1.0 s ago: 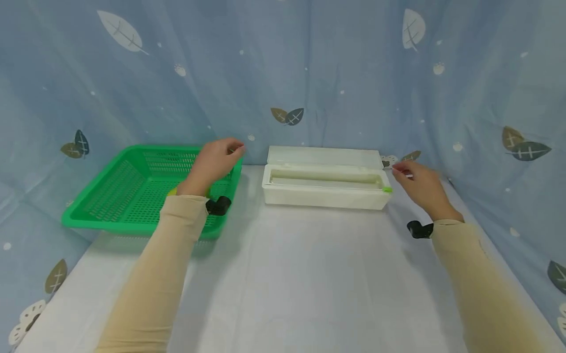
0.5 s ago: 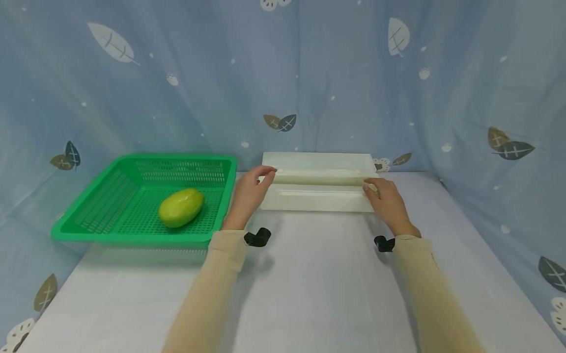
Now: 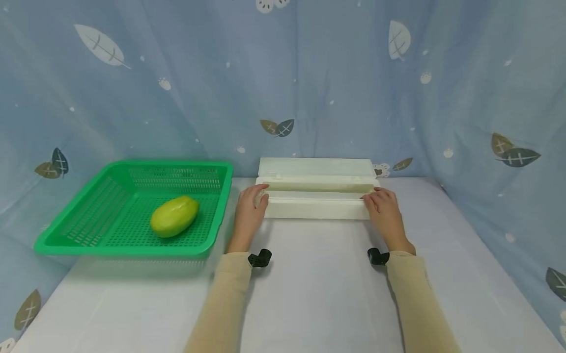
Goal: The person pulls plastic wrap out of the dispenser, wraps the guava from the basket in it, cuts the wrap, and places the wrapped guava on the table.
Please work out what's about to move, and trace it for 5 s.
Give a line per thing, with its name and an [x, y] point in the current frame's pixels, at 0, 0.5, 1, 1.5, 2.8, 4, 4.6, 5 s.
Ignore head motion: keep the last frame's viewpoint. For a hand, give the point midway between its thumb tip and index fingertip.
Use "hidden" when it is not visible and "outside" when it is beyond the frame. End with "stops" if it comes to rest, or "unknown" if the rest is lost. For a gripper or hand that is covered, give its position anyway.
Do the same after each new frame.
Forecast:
left hand: [266, 190] [272, 200] [270, 196] [268, 194] [266, 206] [261, 214] [269, 218] [268, 219]
right hand: [365, 198] [365, 200] [367, 198] [370, 196] [378, 207] [375, 222] stops

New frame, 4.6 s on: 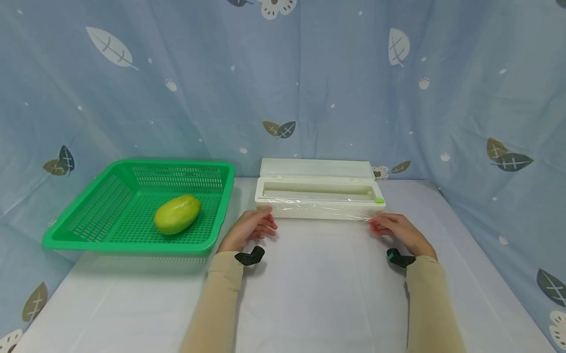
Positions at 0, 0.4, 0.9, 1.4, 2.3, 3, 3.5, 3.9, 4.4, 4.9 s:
clear plastic wrap sheet: [320, 206] [321, 205] [322, 202] [322, 197] [323, 192] [323, 190] stops
left hand: [270, 217] [269, 218] [268, 215] [265, 201] [264, 192] [263, 188] [263, 186] [261, 184] [259, 182] [256, 181]
right hand: [374, 222] [372, 222] [381, 214] [387, 199] [392, 195] [394, 192] [399, 189] [401, 187] [396, 188] [401, 189]

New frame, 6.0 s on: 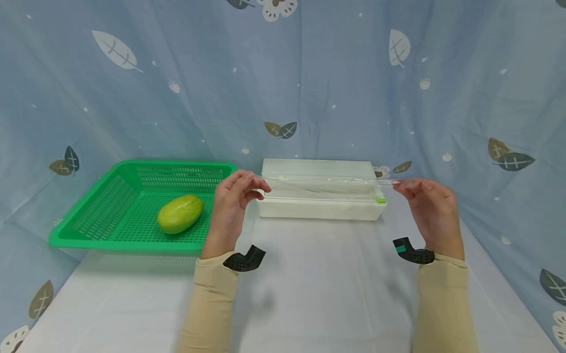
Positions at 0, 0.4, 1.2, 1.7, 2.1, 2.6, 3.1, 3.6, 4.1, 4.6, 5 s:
clear plastic wrap sheet: [325, 184] [326, 184] [328, 184] [327, 184] [327, 186] [329, 190] [328, 195] [329, 204] [326, 230] [329, 250] [327, 265]
left hand: [252, 180] [249, 180] [242, 178] [238, 179] [236, 180] [229, 180] [226, 183] [227, 194] [235, 231] [230, 279] [231, 315]
right hand: [415, 186] [414, 186] [425, 188] [432, 189] [439, 191] [439, 198] [440, 212] [435, 213] [433, 248] [449, 296] [437, 334]

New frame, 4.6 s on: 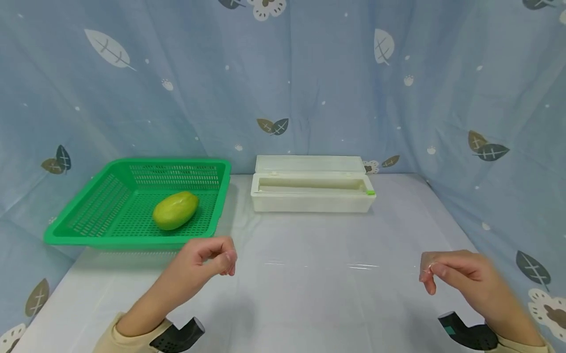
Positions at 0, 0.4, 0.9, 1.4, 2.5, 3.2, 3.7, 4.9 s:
clear plastic wrap sheet: [320, 236] [319, 252] [316, 262] [312, 256] stops
left hand: [228, 266] [229, 301] [238, 321] [240, 324] [243, 329] [239, 327] [238, 324] [243, 315]
right hand: [430, 274] [421, 311] [398, 333] [383, 335] [385, 339] [383, 336] stops

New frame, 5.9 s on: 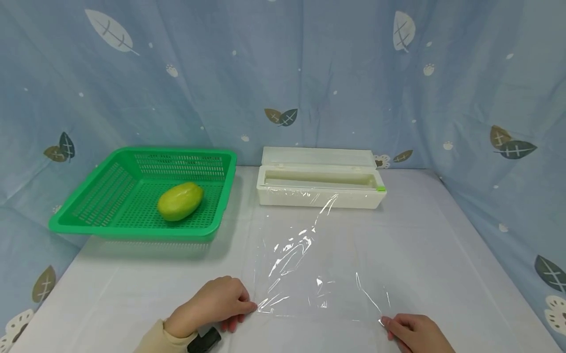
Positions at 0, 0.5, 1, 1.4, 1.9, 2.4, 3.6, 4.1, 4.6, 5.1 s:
green guava: [180, 201] [180, 201] [180, 201] [180, 201] [180, 201] [180, 201] [189, 196] [186, 184] [205, 175] [219, 176]
left hand: [244, 319] [247, 309] [242, 278] [215, 222] [194, 166] [198, 178] [192, 187] [186, 169] [202, 160] [218, 162]

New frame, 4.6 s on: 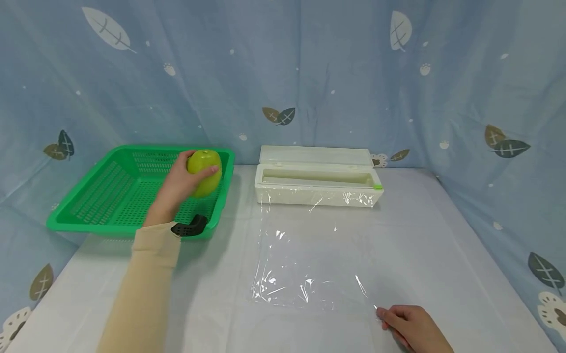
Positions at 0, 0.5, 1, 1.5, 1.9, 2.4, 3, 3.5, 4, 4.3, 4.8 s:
green guava: [203, 174] [217, 175] [242, 175] [275, 189] [298, 200] [325, 217] [326, 228] [327, 233] stops
left hand: [200, 159] [216, 161] [239, 163] [274, 177] [303, 193] [333, 220] [338, 231] [333, 228] stops

